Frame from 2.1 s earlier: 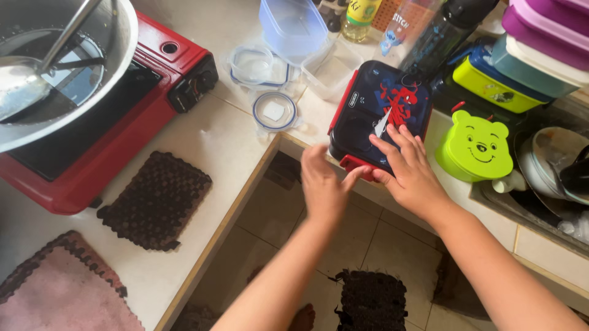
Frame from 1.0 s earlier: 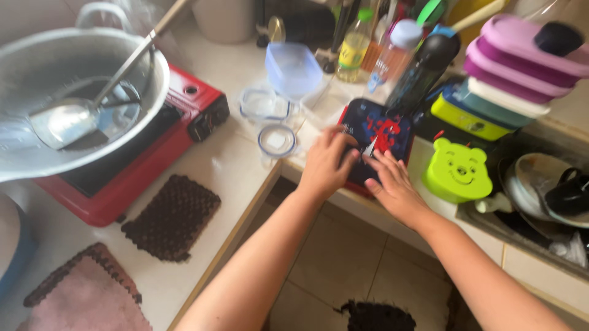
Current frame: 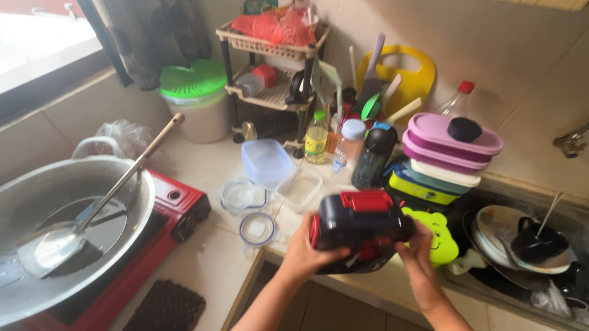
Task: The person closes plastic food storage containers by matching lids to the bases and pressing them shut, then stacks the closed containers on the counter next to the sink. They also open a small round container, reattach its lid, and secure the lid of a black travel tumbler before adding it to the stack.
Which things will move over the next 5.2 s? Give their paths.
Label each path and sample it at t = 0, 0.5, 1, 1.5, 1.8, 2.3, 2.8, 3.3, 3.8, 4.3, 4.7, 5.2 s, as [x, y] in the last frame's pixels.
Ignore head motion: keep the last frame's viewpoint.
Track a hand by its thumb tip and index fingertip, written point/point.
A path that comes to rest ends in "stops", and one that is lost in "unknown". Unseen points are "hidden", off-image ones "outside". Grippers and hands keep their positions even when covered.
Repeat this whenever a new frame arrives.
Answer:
dark Spider-Man lunch box with red clips: [361, 232] [364, 236] [360, 235] [359, 234] [357, 235] [355, 233] [364, 241] [358, 241] [373, 245] [394, 263] [401, 248] [401, 248]
green bear-face container: [434, 237] [434, 237] [434, 237] [434, 237] [434, 237] [434, 237] [434, 237] [421, 231] [454, 232] [428, 228] [414, 221] [414, 219]
left hand: [348, 252]/[327, 216] [348, 259]/[327, 220] [345, 256]/[327, 218] [345, 257]/[327, 218] [345, 259]/[327, 219] [345, 259]/[326, 218] [349, 224]/[325, 210] [348, 210]/[327, 219] [363, 213]/[341, 221] [392, 223]/[368, 225] [381, 212]/[375, 206] [402, 225]/[396, 204]
right hand: [399, 242]/[410, 214] [381, 216]/[381, 207] [392, 243]/[377, 224] [373, 225]/[372, 198] [378, 230]/[365, 206] [374, 226]/[362, 205] [448, 221]/[451, 200] [401, 250]/[428, 224] [426, 248]/[464, 225] [404, 245]/[440, 222] [392, 236]/[424, 215] [434, 241]/[451, 230]

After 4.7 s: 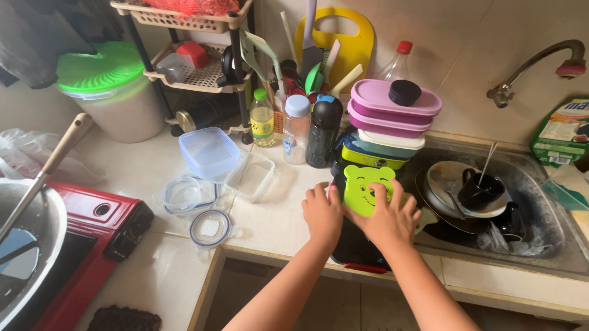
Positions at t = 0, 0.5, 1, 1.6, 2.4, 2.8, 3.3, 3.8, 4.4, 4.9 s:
green bear-face container: [369, 190] [371, 190] [369, 184] [391, 196] stops
translucent blue container base: [211, 153] [211, 153] [211, 153] [211, 153] [209, 167] [202, 129] [152, 151] [140, 153] [186, 162] [201, 165]
translucent white square lid: hidden hidden hidden hidden hidden [202, 169] [229, 171] [210, 160] [248, 148] [238, 163]
left hand: [334, 191]/[327, 186] [354, 200]/[347, 181] [365, 207]/[353, 197] [216, 185]/[216, 182] [189, 157]/[185, 162] [205, 134]/[206, 128] [149, 149]/[160, 148] [140, 152]/[145, 152] [168, 168]/[195, 170] [190, 174]/[222, 169]
right hand: [346, 213]/[373, 187] [386, 210]/[401, 196] [378, 215]/[378, 197] [255, 214]/[255, 210] [223, 190]/[225, 186] [218, 151]/[217, 144] [221, 207]/[218, 180] [225, 177]/[215, 170] [265, 122]/[260, 116] [241, 129]/[244, 132]

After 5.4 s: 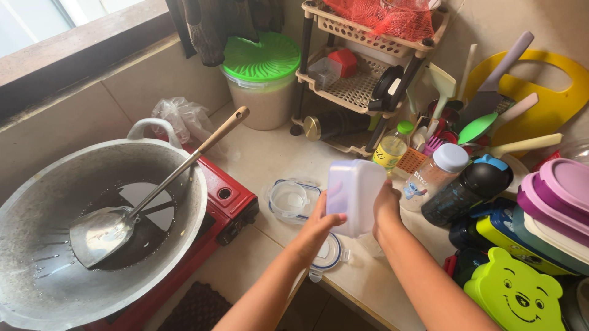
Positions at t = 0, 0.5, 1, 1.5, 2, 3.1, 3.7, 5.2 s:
translucent blue container base: [344, 197] [336, 190] [348, 185] [344, 185] [346, 183] [345, 199] [351, 202] [374, 190]
translucent white square lid: [370, 196] [343, 192] [355, 195] [367, 199] [381, 188] [370, 205] [362, 209] [379, 201]
left hand: [345, 215]/[342, 183] [307, 190]/[326, 186] [310, 185]/[346, 185] [327, 189]/[359, 191] [318, 172]/[350, 164] [332, 184]/[363, 194] [345, 194]/[343, 189] [361, 202]/[355, 182]
right hand: [389, 181]/[378, 185] [377, 183]/[374, 181] [389, 190]/[390, 188] [390, 183]/[390, 178] [407, 164]/[401, 160] [365, 162]/[378, 164] [347, 174]/[368, 166] [422, 148]/[392, 163]

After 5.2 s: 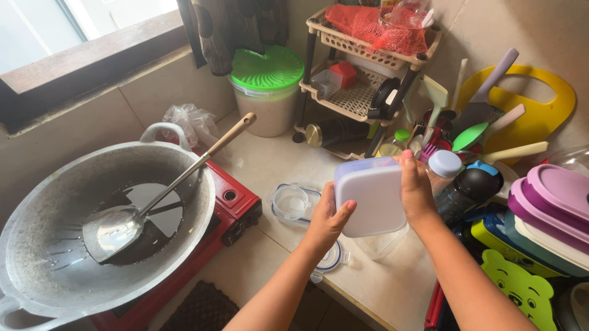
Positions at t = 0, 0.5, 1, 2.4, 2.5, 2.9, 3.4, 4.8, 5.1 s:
green bear-face container: [517, 290] [517, 290] [517, 290] [517, 290] [517, 290] [517, 290] [517, 290] [484, 280] [502, 285]
translucent blue container base: [367, 190] [356, 195] [357, 201] [364, 216] [358, 213] [346, 207] [356, 195] [410, 250] [420, 256]
translucent white square lid: [372, 200] [359, 204] [358, 208] [366, 221] [361, 214] [348, 205] [359, 193] [419, 244] [430, 251]
left hand: [355, 200]/[350, 183] [350, 169]/[338, 169] [332, 174]/[330, 181] [339, 174]/[344, 194] [325, 172]/[339, 190] [306, 179]/[332, 183] [319, 173]/[349, 177] [401, 225]/[388, 230] [408, 234]/[392, 236]
right hand: [411, 151]/[385, 166] [371, 174]/[369, 171] [398, 176]/[384, 175] [407, 180]/[388, 191] [403, 183]/[394, 184] [393, 184]/[381, 190] [362, 210]/[380, 201] [517, 302]/[528, 322] [538, 308]/[549, 322]

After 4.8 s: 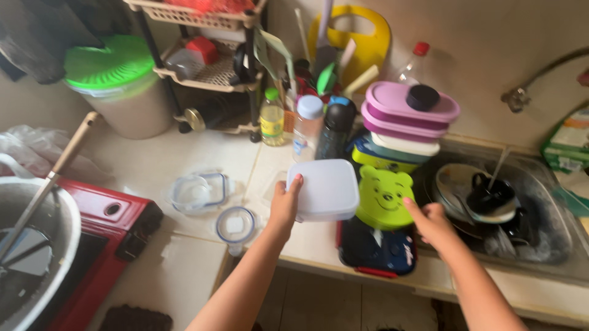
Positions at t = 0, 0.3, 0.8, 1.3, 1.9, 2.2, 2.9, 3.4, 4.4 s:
green bear-face container: [385, 197] [395, 194] [473, 204] [394, 176] [396, 178] [406, 188] stops
translucent blue container base: [321, 196] [330, 198] [382, 205] [377, 202] stops
translucent white square lid: [322, 188] [332, 189] [386, 196] [379, 195] stops
small round clear container: [191, 191] [191, 191] [191, 191] [191, 191] [191, 191] [191, 191] [187, 188] [203, 174] [187, 203]
left hand: [299, 177]/[296, 186] [309, 182]/[302, 190] [359, 175]/[346, 180] [352, 171]/[346, 169] [369, 174]/[355, 170] [328, 171]/[323, 162] [193, 204]/[194, 196] [206, 194]/[207, 185] [154, 203]/[181, 193]
right hand: [407, 203]/[420, 215] [418, 200]/[428, 208] [511, 221]/[504, 224] [427, 184]/[428, 189] [426, 184]/[435, 185] [378, 170]/[383, 161] [225, 197]/[225, 192] [244, 177]/[244, 179] [227, 247]/[213, 214]

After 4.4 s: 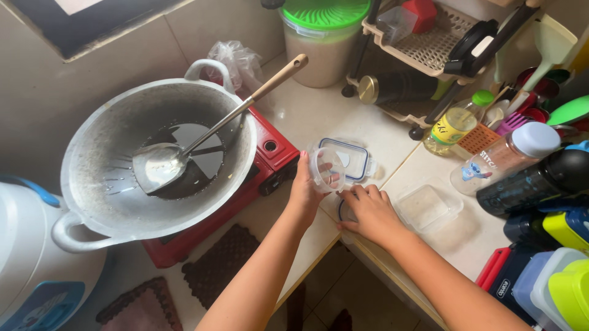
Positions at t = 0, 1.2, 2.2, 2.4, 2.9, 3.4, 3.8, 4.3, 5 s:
small round clear container: [327, 169] [433, 174] [433, 196] [435, 186] [447, 190] [451, 189] [451, 194] [459, 171] [444, 183]
round clip lid with blue rim: [351, 211] [450, 168] [448, 197] [447, 187] [452, 191] [456, 188] [457, 192] [465, 167] [456, 182]
left hand: [301, 155]/[322, 154] [403, 146]/[443, 155] [417, 158]/[447, 181] [413, 160]/[436, 170] [447, 190]/[448, 153] [433, 169]/[444, 166] [446, 204]/[446, 152] [448, 146]/[444, 154] [439, 174]/[439, 150]
right hand: [340, 229]/[342, 191] [475, 193]/[478, 183] [436, 224]/[459, 160] [441, 198]/[456, 160] [472, 180]/[443, 166] [450, 210]/[471, 159] [464, 189]/[438, 176] [459, 183]/[479, 139] [453, 202]/[472, 149]

